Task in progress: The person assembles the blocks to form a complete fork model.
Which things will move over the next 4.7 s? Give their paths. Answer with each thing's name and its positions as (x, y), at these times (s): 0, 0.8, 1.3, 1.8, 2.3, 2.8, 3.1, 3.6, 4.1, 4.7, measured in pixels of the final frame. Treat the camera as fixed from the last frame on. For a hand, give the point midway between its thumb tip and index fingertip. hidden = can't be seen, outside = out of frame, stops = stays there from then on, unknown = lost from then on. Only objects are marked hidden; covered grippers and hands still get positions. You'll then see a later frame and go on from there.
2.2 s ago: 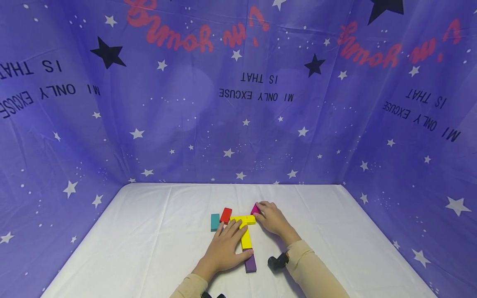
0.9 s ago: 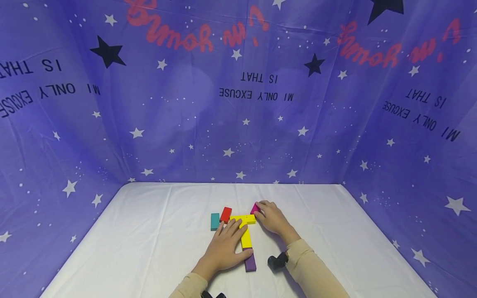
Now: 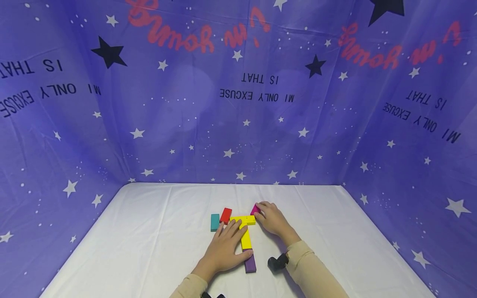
right hand: (254, 210) (254, 210) (253, 210) (247, 218) (243, 227) stops

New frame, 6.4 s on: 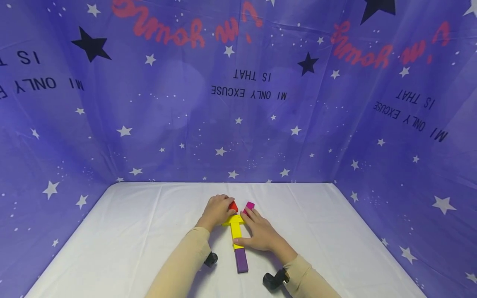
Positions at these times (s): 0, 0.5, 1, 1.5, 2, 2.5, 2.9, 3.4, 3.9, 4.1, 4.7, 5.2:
left hand: (233, 207) (235, 209) (235, 209) (234, 210) (234, 209) (235, 210) (241, 205) (233, 204) (214, 211) (210, 215) (205, 226) (209, 222)

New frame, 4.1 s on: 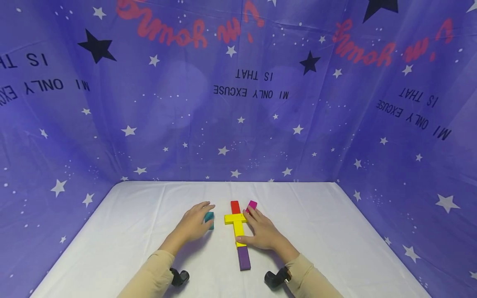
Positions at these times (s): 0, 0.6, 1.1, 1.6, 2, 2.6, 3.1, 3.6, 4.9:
teal rectangular block: (209, 220) (209, 220) (209, 220) (209, 219) (207, 220) (208, 219) (213, 212) (222, 209) (222, 210)
left hand: (212, 213) (208, 224) (212, 220) (212, 220) (209, 221) (210, 220) (214, 213) (222, 209) (223, 209)

